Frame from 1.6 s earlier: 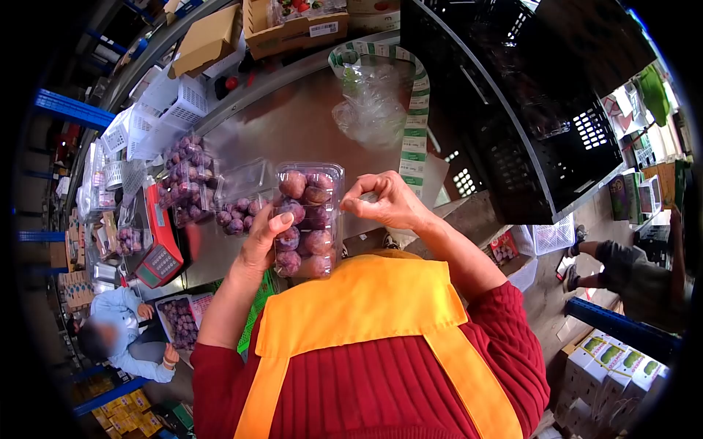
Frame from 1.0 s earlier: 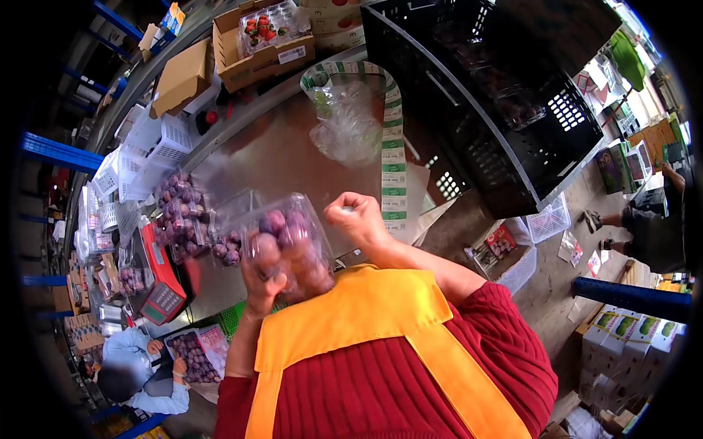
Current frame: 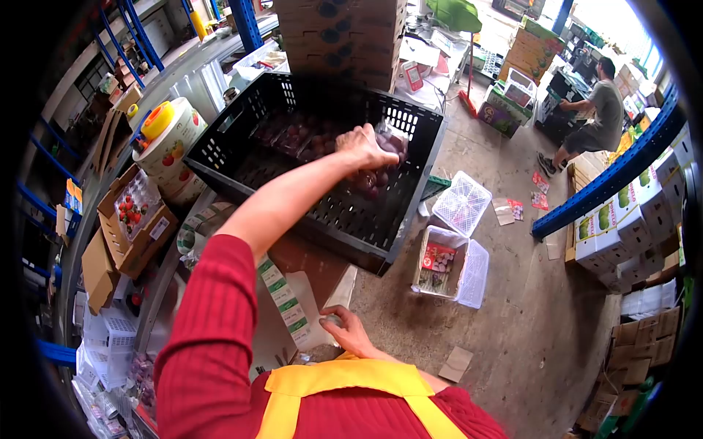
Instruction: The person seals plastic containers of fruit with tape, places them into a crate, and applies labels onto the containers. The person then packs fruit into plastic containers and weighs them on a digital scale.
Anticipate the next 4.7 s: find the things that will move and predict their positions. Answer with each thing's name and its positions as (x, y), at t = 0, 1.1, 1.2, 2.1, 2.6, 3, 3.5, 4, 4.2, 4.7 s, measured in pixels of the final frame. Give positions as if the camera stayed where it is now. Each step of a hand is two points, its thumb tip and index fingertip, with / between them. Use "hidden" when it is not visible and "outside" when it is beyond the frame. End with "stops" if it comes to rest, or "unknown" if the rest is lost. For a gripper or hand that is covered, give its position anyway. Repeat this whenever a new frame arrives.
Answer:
clear clamshell of plums: (379, 157) (333, 207) stops
clear clamshell of plums: hidden (206, 399) (208, 399) (208, 375) (207, 367) (207, 366) (205, 365) (206, 367) (212, 361) (199, 356)
small roll of clear tape: (331, 323) (246, 362) (235, 373) (210, 362) (211, 352) (213, 353) (214, 355) (220, 321) (222, 320) (213, 324)
left hand: (396, 161)/(365, 134) (206, 418)/(184, 407) (208, 415)/(182, 408) (224, 389)/(198, 385) (228, 384)/(213, 383) (226, 380)/(208, 381) (211, 375)/(204, 373) (194, 386)/(194, 389) (186, 385)/(188, 382) (217, 357)/(204, 342)
right hand: (323, 322)/(324, 314) (242, 363)/(238, 358) (233, 375)/(229, 370) (221, 375)/(201, 361) (218, 365)/(201, 348) (220, 366)/(204, 352) (222, 366)/(205, 355) (219, 331)/(214, 315) (222, 330)/(217, 314) (213, 333)/(207, 317)

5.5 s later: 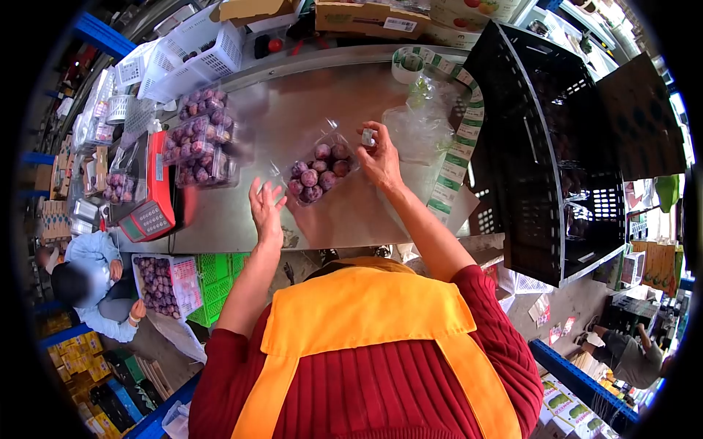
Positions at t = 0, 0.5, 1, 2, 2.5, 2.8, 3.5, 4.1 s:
clear clamshell of plums: (320, 172) (319, 187) (315, 193) (331, 184) (329, 186) (328, 192) (331, 190) (330, 185)
small roll of clear tape: (368, 137) (368, 168) (360, 175) (364, 154) (360, 155) (383, 188) (379, 183) (378, 179)
left hand: (265, 186)/(260, 178) (299, 205)/(293, 189) (293, 208)/(288, 194) (320, 193)/(318, 175) (325, 180)/(311, 157) (271, 153)/(269, 154) (330, 205)/(344, 186) (329, 198)/(341, 179)
right hand: (359, 149)/(367, 127) (359, 180)/(368, 155) (352, 189)/(359, 164) (333, 186)/(356, 152) (328, 189)/(353, 152) (369, 189)/(384, 163) (366, 193)/(381, 168) (366, 192)/(379, 168)

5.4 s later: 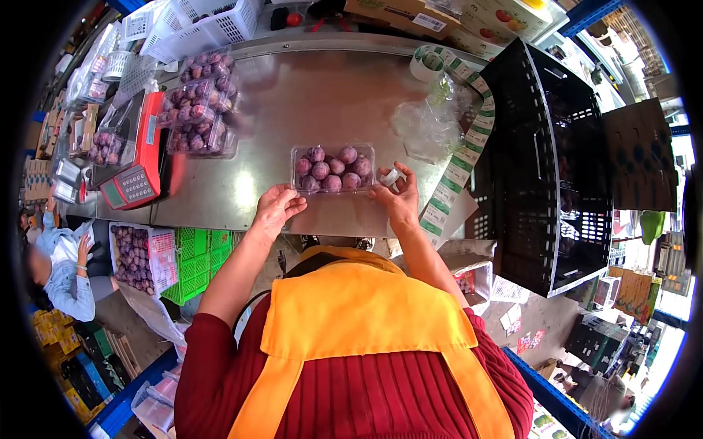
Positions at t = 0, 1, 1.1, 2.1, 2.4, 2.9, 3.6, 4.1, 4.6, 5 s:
clear clamshell of plums: (333, 169) (343, 163) (343, 163) (338, 166) (344, 166) (337, 198) (341, 212) (358, 232) (358, 207) (450, 162)
small roll of clear tape: (390, 178) (367, 195) (366, 203) hidden hidden (407, 200) (417, 220) (424, 234) (430, 202) (436, 241)
left hand: (294, 190)/(293, 188) (352, 191)/(357, 179) (356, 193)/(356, 190) (330, 133)/(334, 137) (328, 161)/(338, 149) (346, 194)/(385, 204) (337, 203)/(351, 180) (364, 242)/(372, 196) (336, 216)/(353, 171) (438, 136)/(464, 122)
right hand: (377, 186)/(395, 165) (376, 206)/(364, 180) (367, 216)/(362, 186) (359, 189)/(363, 192) (366, 185)/(370, 183) (388, 211)/(383, 158) (405, 224)/(406, 209) (408, 242)/(403, 241) (439, 199)/(432, 184) (447, 232)/(436, 228)

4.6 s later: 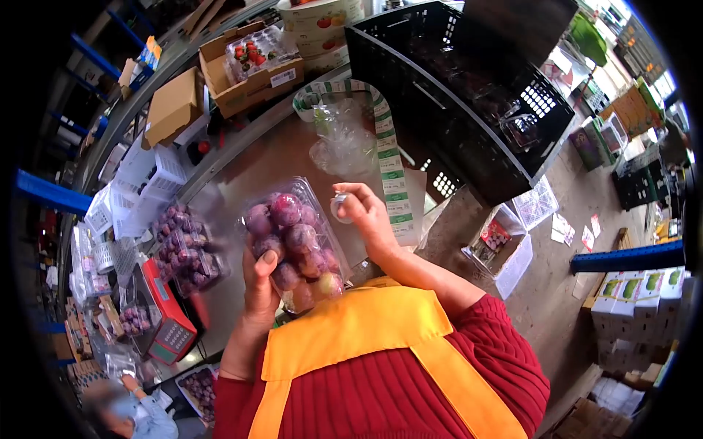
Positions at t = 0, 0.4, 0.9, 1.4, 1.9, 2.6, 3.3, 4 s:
clear clamshell of plums: (294, 245) (328, 169) (419, 46) (413, 53) (419, 55) hidden hidden hidden
clear clamshell of plums: (179, 251) (179, 251) (179, 251) (179, 251) (179, 251) (179, 251) (262, 235) (278, 233)
small roll of clear tape: (342, 205) (393, 226) hidden hidden hidden hidden (312, 239) hidden
left hand: (269, 258)/(276, 225) (280, 169)/(312, 138) (417, 58)/(417, 34) (418, 72)/(421, 53) (518, 149)/(534, 146) (196, 272)/(163, 242) (273, 259)/(237, 231) (306, 262)/(310, 261)
right hand: (340, 198)/(338, 191) (392, 213)/(388, 216) (444, 213)/(440, 213) (449, 205)/(451, 200) (449, 211)/(446, 212) (326, 242)/(331, 244) (300, 225)/(304, 226) (315, 268)/(302, 255)

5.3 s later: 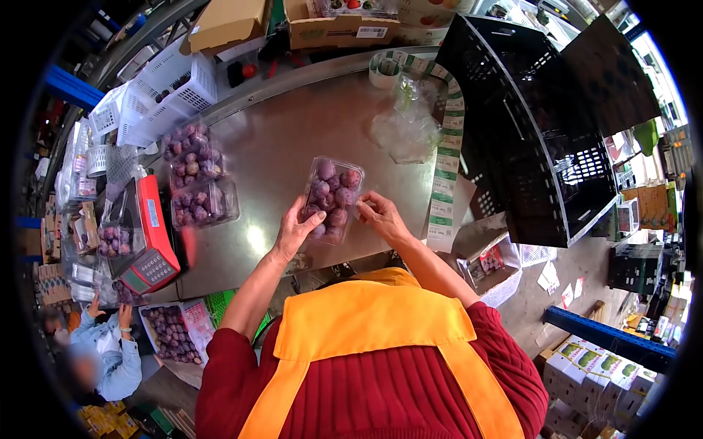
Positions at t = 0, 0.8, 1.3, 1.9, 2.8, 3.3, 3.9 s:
clear clamshell of plums: (331, 200) (354, 252) (364, 246) (368, 237) (525, 189) (529, 102) hidden
small roll of clear tape: hidden hidden (417, 227) (445, 217) (482, 203) hidden hidden
left hand: (324, 212)/(321, 193) (359, 252)/(381, 243) (348, 236)/(354, 209) (351, 228)/(357, 204) (508, 199)/(500, 138) (517, 113)/(530, 91) (550, 128)/(542, 110)
right hand: (356, 202)/(356, 204) (381, 234)/(364, 223) (409, 204)/(405, 198) (397, 219)/(395, 222) (493, 190)/(481, 189) (490, 227)/(484, 226) (481, 228)/(478, 225)

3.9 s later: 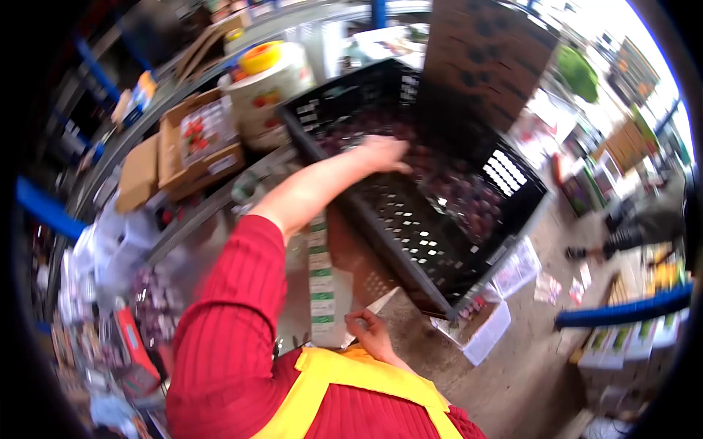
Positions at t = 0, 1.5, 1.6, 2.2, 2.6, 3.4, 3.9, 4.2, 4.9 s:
clear clamshell of plums: (157, 332) (157, 332) (157, 332) (157, 332) (157, 332) (194, 354) (201, 361) (211, 356) (208, 355)
small roll of clear tape: hidden (211, 357) (212, 360) hidden hidden hidden hidden hidden (247, 349)
left hand: (409, 174)/(396, 156) (208, 358)/(207, 353) (209, 358)/(210, 354) (201, 340)/(201, 340) (193, 339)/(200, 338) (183, 362)/(205, 354) (171, 356)/(187, 337) (182, 346)/(205, 337) (183, 352)/(202, 333)
right hand: (348, 322)/(348, 318) (215, 357)/(208, 350) (215, 360)/(206, 352) (222, 322)/(228, 318) (221, 323)/(229, 321) (204, 343)/(211, 323) (198, 352)/(217, 339) (220, 336)/(232, 329) (231, 349)/(234, 350)

